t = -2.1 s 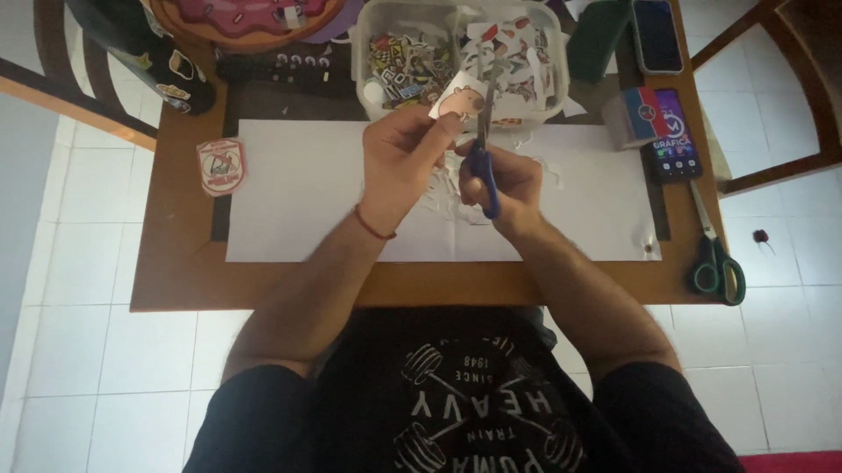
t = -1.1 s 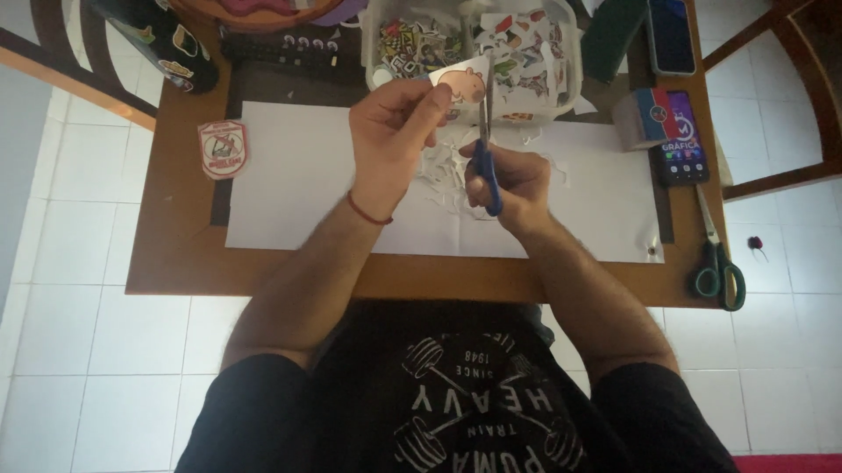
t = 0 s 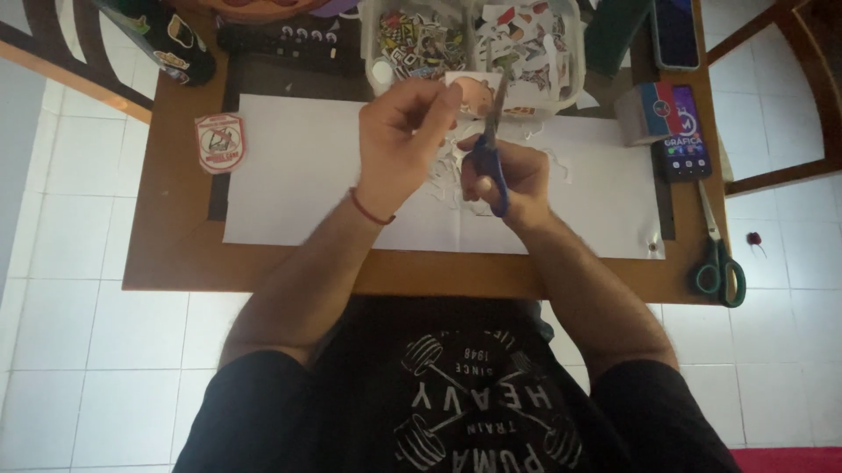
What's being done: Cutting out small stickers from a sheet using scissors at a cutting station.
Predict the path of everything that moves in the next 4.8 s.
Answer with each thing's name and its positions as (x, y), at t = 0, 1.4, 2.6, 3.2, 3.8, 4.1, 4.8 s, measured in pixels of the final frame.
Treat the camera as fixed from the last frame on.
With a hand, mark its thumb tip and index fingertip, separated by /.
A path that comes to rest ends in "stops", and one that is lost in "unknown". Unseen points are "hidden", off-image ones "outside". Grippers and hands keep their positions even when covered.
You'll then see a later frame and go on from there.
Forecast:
left hand: (454, 95)/(454, 119) (448, 86)/(454, 102) (451, 93)/(458, 104) (467, 104)/(474, 112) (463, 99)/(464, 106) (449, 93)/(457, 100) (451, 97)/(454, 99)

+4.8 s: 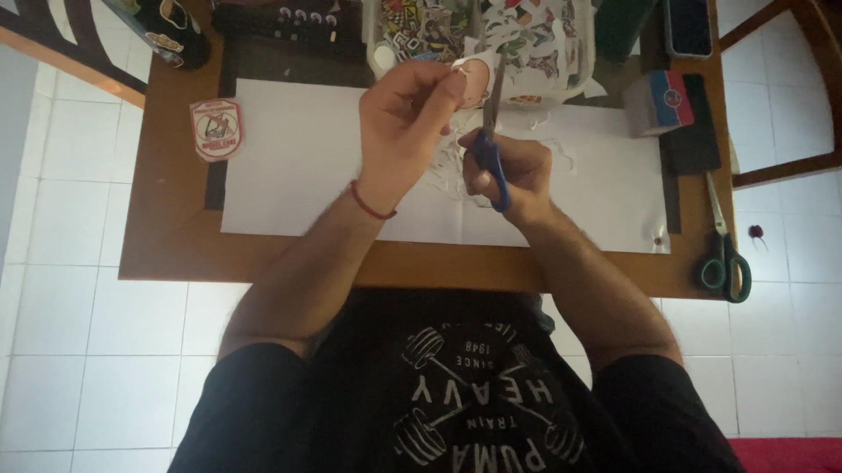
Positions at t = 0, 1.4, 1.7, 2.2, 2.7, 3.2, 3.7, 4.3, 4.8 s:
peach cartoon character sticker: (472, 79) (474, 76) (472, 74) (479, 84) (475, 78) (466, 73) (458, 71) (461, 82) (451, 82)
left hand: (456, 84)/(458, 86) (463, 86)/(465, 86) (457, 84)/(460, 81) (480, 99)/(477, 113) (477, 85)/(468, 110) (455, 84)/(458, 87) (455, 79)/(466, 75) (465, 89)/(470, 104) (451, 86)/(442, 105)

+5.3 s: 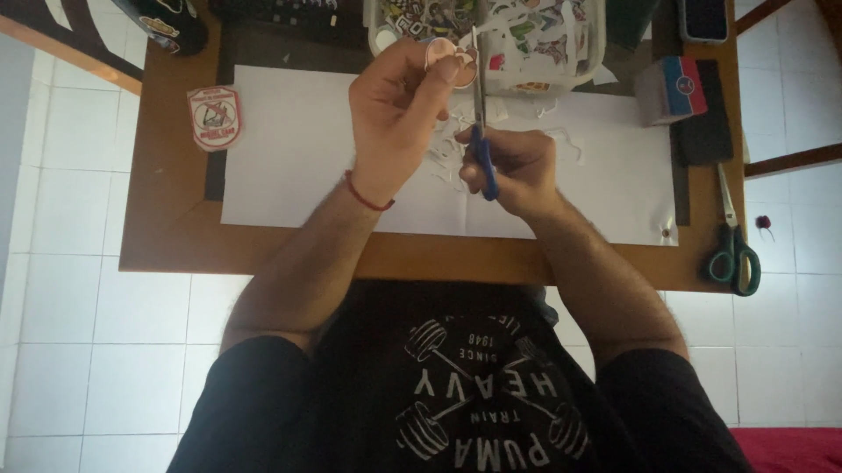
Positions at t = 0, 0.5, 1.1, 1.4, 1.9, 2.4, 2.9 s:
blue-handled scissors: (479, 124) (491, 123) (491, 121) (491, 120) (501, 131) (548, 120) (563, 126)
peach cartoon character sticker: (450, 63) (464, 75) (470, 79) (473, 79) (452, 69) (452, 4) hidden
left hand: (450, 66)/(458, 68) (468, 78)/(469, 82) (472, 84)/(470, 87) (474, 81)/(474, 90) (454, 69)/(454, 68) (466, 2)/outside outside
right hand: (465, 173)/(459, 141) (473, 174)/(465, 135) (473, 174)/(464, 136) (474, 171)/(464, 134) (485, 189)/(469, 150) (524, 172)/(507, 129) (529, 180)/(512, 126)

